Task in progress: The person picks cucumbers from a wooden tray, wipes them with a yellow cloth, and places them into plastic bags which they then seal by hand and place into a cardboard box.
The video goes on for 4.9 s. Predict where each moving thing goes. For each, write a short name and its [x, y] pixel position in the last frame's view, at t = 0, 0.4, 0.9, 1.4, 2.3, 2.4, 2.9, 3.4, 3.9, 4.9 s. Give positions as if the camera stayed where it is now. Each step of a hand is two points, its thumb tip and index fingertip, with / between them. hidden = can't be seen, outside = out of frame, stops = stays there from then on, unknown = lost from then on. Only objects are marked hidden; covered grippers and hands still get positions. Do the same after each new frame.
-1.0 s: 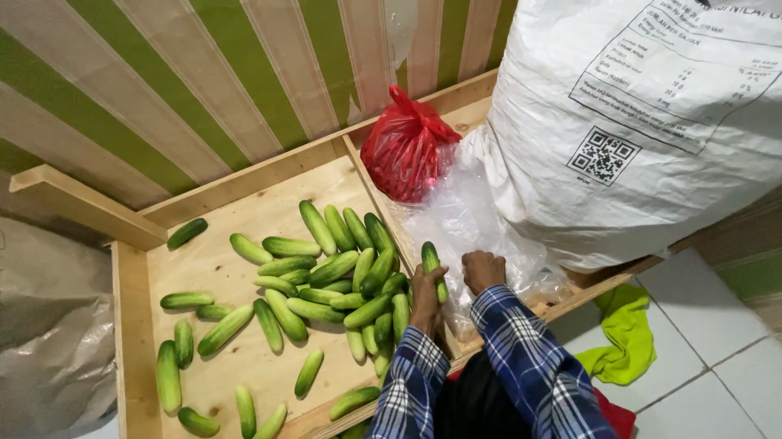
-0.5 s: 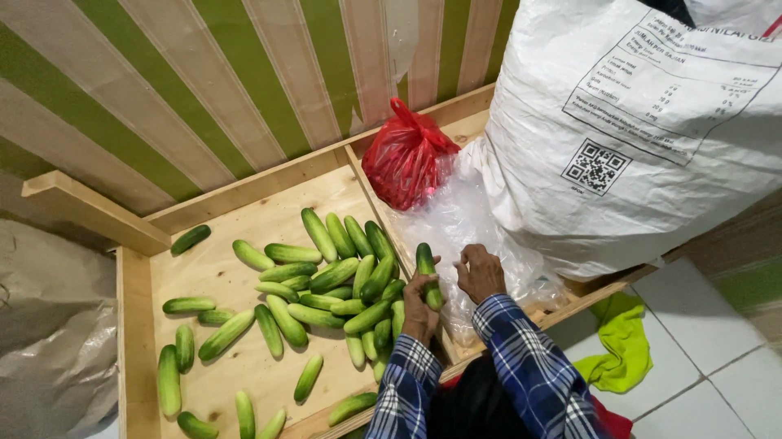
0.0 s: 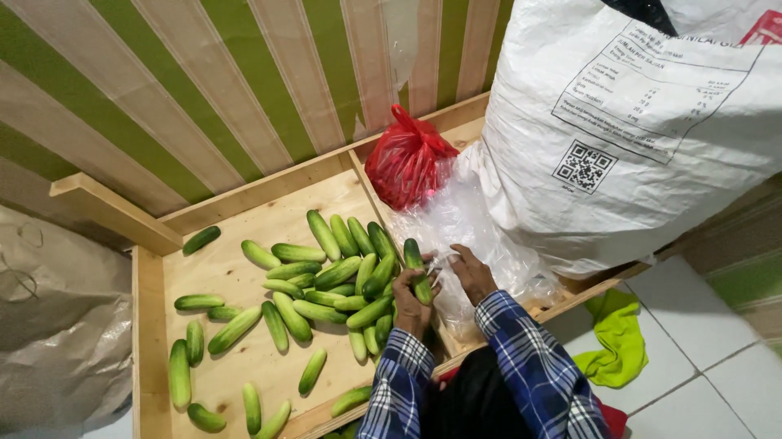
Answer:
dark green cucumber: [417, 271] [395, 295] [330, 342] [314, 372] [336, 363] [327, 379] [334, 376] [301, 408] [306, 419] [315, 413]
small clear plastic bag: [440, 266] [406, 277] [360, 325] [294, 339] [278, 391] [280, 390] [293, 400] [310, 400] [318, 409] [310, 421]
left hand: [423, 270]/[430, 251] [401, 297]/[407, 273] [350, 344]/[343, 322] [304, 401]/[301, 360] [288, 400]/[267, 396] [287, 391]/[276, 393] [278, 396]/[277, 388] [285, 390]/[287, 385] [292, 395]/[291, 383] [288, 392]/[299, 380]
right hand: [451, 256]/[449, 246] [452, 270]/[454, 266] [399, 324]/[401, 308] [311, 365]/[315, 349] [305, 368]/[308, 349] [296, 381]/[294, 362] [304, 380]/[303, 363] [320, 404]/[311, 362] [324, 433]/[325, 374] [311, 420]/[303, 405]

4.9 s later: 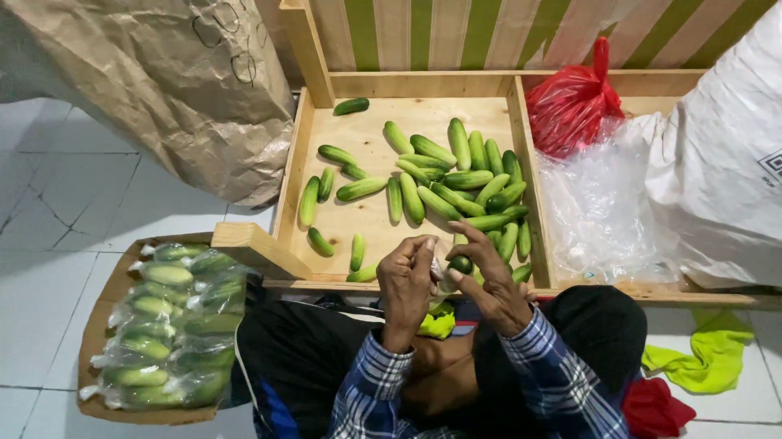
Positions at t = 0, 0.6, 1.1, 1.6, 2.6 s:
dark green cucumber: [457, 267] [435, 272] [436, 273] [448, 268] [413, 273]
small clear plastic bag: [444, 273] [429, 263] [431, 262] [439, 259] [422, 263]
left hand: [430, 243]/[439, 240] [410, 243]/[409, 247] [411, 241]/[412, 243] [431, 254]/[426, 238] [413, 244]/[421, 245]
right hand: [452, 270]/[447, 256] [443, 255]/[442, 251] [461, 247]/[456, 230] [461, 251]/[463, 236] [446, 251]/[444, 244]

